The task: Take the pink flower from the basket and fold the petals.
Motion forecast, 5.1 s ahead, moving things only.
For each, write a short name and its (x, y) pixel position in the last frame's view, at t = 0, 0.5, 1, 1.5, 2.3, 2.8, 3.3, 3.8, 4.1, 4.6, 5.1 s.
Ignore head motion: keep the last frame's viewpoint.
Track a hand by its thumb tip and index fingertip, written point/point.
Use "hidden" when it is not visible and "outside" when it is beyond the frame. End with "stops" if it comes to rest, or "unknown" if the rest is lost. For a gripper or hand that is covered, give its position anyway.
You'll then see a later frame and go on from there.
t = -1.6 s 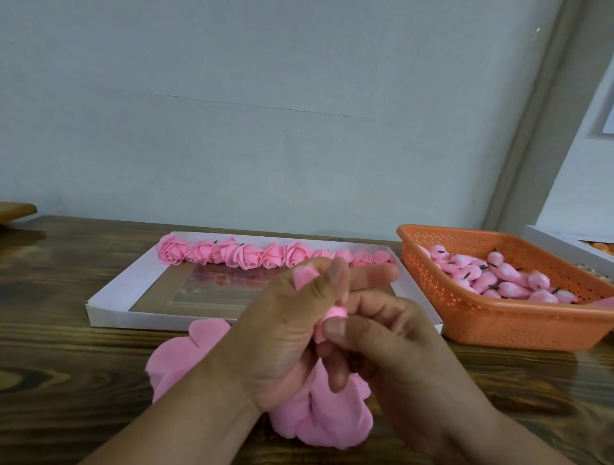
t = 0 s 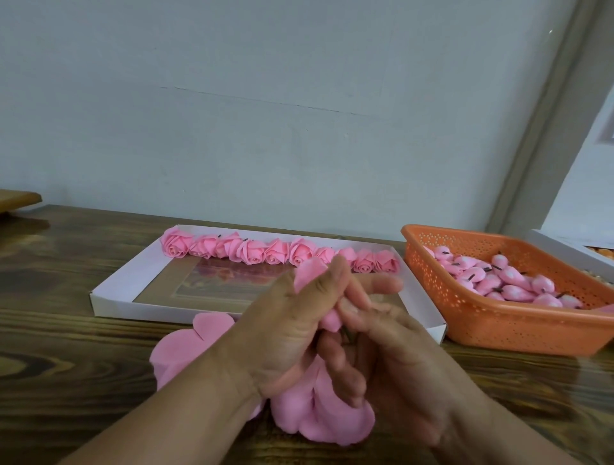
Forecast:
pink foam rose bud with stem: (317, 290) (340, 295) (377, 304) (370, 301) (397, 287) (398, 288) (399, 287) (394, 289) (398, 283) (391, 286) (377, 306)
pink five-petal foam sheet: (321, 385) (321, 385) (321, 385) (321, 385) (321, 385) (321, 385) (333, 365) (343, 362) (346, 345) (364, 321) (372, 332)
left hand: (364, 257)/(361, 304) (395, 294)/(378, 263) (413, 351)/(435, 299) (407, 348)/(407, 328) (303, 332)/(296, 334) (301, 327)/(300, 327) (297, 325)/(301, 326) (337, 347)/(314, 337) (321, 340)/(322, 329) (339, 319)/(346, 307) (346, 327)/(359, 323)
right hand: (338, 305)/(325, 335) (359, 316)/(349, 279) (369, 326)/(360, 293) (372, 308)/(366, 305) (402, 272)/(409, 278) (402, 273)/(408, 278) (403, 272)/(409, 277) (399, 275)/(404, 279) (403, 269)/(408, 275) (399, 274)/(405, 280) (380, 293)/(386, 298)

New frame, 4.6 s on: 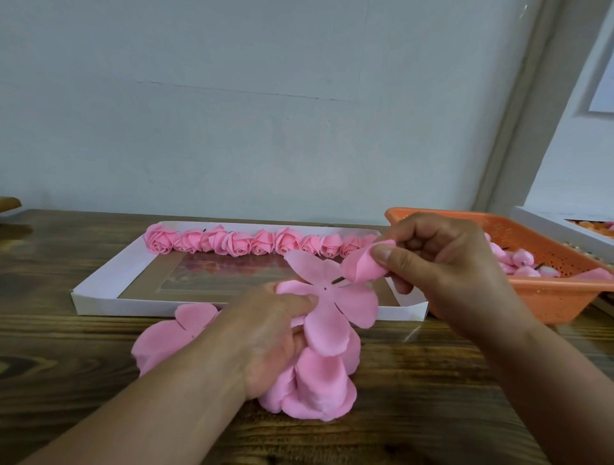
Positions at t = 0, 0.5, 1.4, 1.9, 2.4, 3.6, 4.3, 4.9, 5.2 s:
pink foam rose bud with stem: (365, 263) (351, 283) (344, 297) (345, 297) (339, 298) (332, 297) (331, 306) (337, 298) (338, 296)
pink five-petal foam sheet: (327, 293) (336, 304) (331, 316) (327, 320) (326, 322) (319, 315) (331, 322) (340, 319) (340, 320)
left hand: (318, 300)/(326, 289) (325, 307)/(339, 303) (353, 313)/(368, 301) (334, 291)/(356, 305) (337, 301)/(344, 294) (306, 276)/(310, 280) (321, 269)/(357, 296) (313, 313)/(340, 291) (328, 282)/(339, 292)
right hand: (371, 251)/(378, 257) (353, 270)/(359, 275) (334, 295)/(332, 292) (335, 291)/(343, 296) (335, 288)/(342, 295) (334, 287)/(336, 299) (327, 291)/(330, 302) (341, 280)/(348, 286) (342, 280)/(349, 286)

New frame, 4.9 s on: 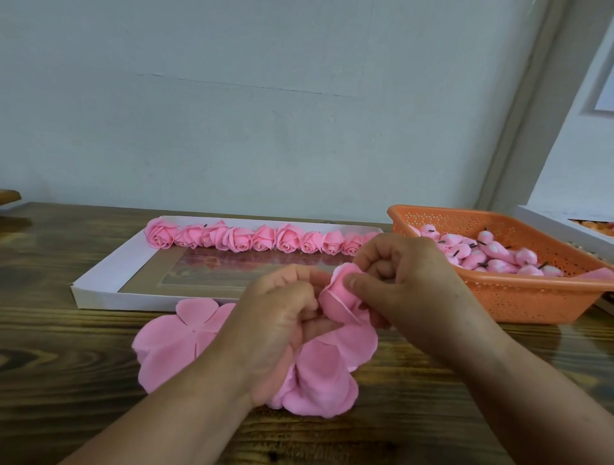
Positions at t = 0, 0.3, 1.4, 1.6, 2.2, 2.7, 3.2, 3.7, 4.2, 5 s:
pink foam rose bud with stem: (341, 293) (342, 292) (343, 297) (345, 296) (357, 283) (337, 303) (342, 295) stops
pink five-petal foam sheet: (345, 314) (345, 315) (339, 320) (340, 319) (353, 304) (340, 314) (342, 307) (346, 307) (345, 315) (356, 319)
left hand: (316, 308)/(343, 286) (332, 278)/(342, 288) (347, 301)/(348, 294) (349, 297)/(351, 292) (348, 326)/(354, 307) (334, 299)/(332, 302) (326, 286)/(326, 284) (357, 302)/(365, 266) (341, 302)/(359, 286) (347, 300)/(361, 287)
right hand: (345, 276)/(352, 282) (346, 275)/(353, 282) (334, 278)/(348, 287) (339, 282)/(350, 287) (358, 272)/(369, 273) (338, 285)/(348, 292) (349, 278)/(354, 287) (344, 276)/(350, 288) (345, 305)/(340, 296) (340, 280)/(343, 286)

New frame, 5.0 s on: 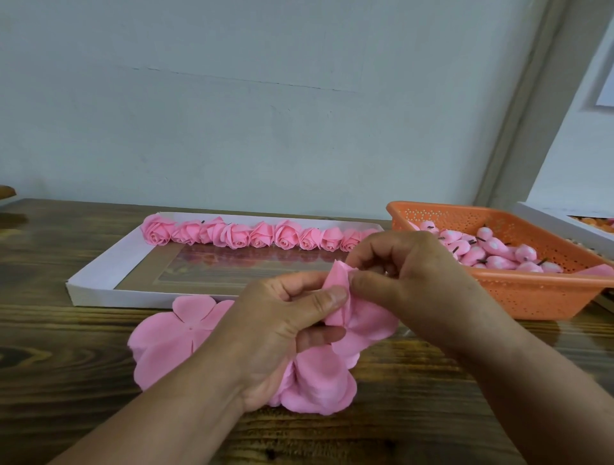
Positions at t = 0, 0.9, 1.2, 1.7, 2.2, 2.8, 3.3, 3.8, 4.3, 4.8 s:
pink foam rose bud with stem: (340, 290) (357, 328) (358, 331) (362, 326) (363, 323) (360, 330) (358, 326) (368, 336) (362, 327) (358, 320)
pink five-petal foam sheet: (355, 316) (360, 364) (357, 372) (367, 345) (369, 351) (366, 351) (366, 353) (380, 355) (370, 357) (360, 326)
left hand: (346, 297)/(360, 284) (359, 327)/(368, 342) (378, 334)/(367, 344) (341, 331)/(362, 330) (354, 331)/(376, 334) (360, 341)/(376, 340) (374, 344)/(388, 344) (372, 338)/(379, 352) (373, 338)/(383, 347) (368, 338)/(379, 337)
right hand: (339, 277)/(342, 283) (351, 295)/(337, 300) (351, 300)/(338, 305) (355, 308)/(339, 318) (346, 328)/(345, 321) (373, 376)/(334, 317) (366, 343)/(335, 318) (357, 309)/(347, 314) (338, 337)/(339, 317) (337, 369)/(328, 314)

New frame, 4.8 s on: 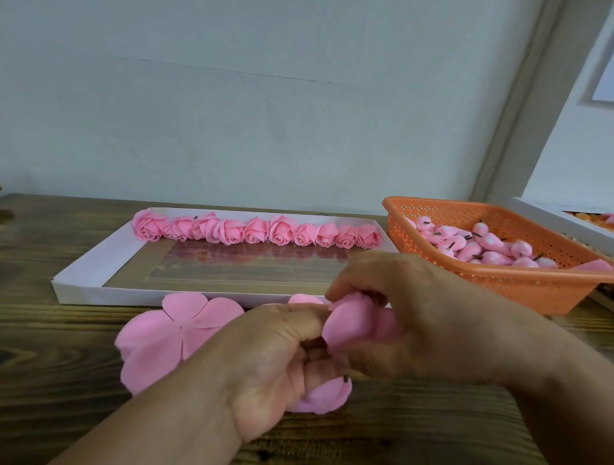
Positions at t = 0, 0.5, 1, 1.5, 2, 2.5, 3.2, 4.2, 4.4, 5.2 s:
pink foam rose bud with stem: (353, 318) (362, 322) (353, 322) (337, 311) (341, 307) (341, 289) (338, 282) (338, 279) (329, 279) (346, 294)
pink five-petal foam sheet: (355, 324) (365, 332) (360, 330) (340, 318) (347, 314) (339, 298) (336, 292) (336, 285) (329, 283) (346, 299)
left hand: (363, 337)/(374, 335) (357, 334)/(379, 326) (356, 312)/(350, 299) (325, 285)/(330, 280) (351, 298)/(347, 274) (337, 303)/(342, 286) (341, 301)/(347, 274) (324, 281)/(345, 269) (327, 289)/(352, 286) (344, 307)/(381, 312)
right hand: (331, 369)/(322, 312) (340, 302)/(339, 311) (340, 285)/(337, 302) (334, 271)/(332, 293) (345, 267)/(344, 286) (359, 232)/(350, 271) (331, 296)/(332, 295) (341, 266)/(346, 279) (347, 286)/(340, 280) (368, 306)/(338, 286)

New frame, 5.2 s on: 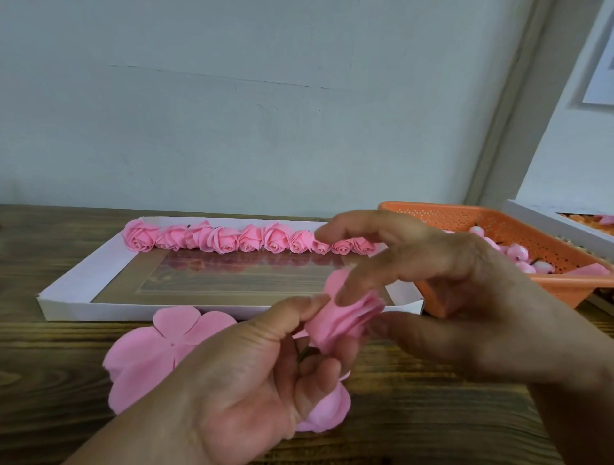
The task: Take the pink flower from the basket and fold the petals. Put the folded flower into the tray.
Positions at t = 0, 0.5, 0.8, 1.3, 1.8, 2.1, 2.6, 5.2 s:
pink foam rose bud with stem: (342, 312) (344, 312) (344, 315) (333, 314) (287, 264) (291, 264) (311, 257) (96, 234)
pink five-petal foam sheet: (342, 316) (344, 317) (344, 319) (333, 319) (287, 266) (291, 266) (311, 259) (96, 234)
left hand: (340, 327)/(378, 328) (333, 306)/(369, 337) (336, 308)/(371, 329) (337, 327)/(369, 317) (287, 273)/(305, 262) (290, 278)/(305, 274) (302, 276)/(308, 258) (114, 209)/(120, 228)
right hand: (365, 323)/(333, 303) (361, 329)/(338, 311) (355, 335)/(353, 324) (339, 315)/(342, 312) (283, 289)/(295, 290) (279, 291)/(295, 282) (317, 255)/(312, 276) (356, 268)/(362, 241)

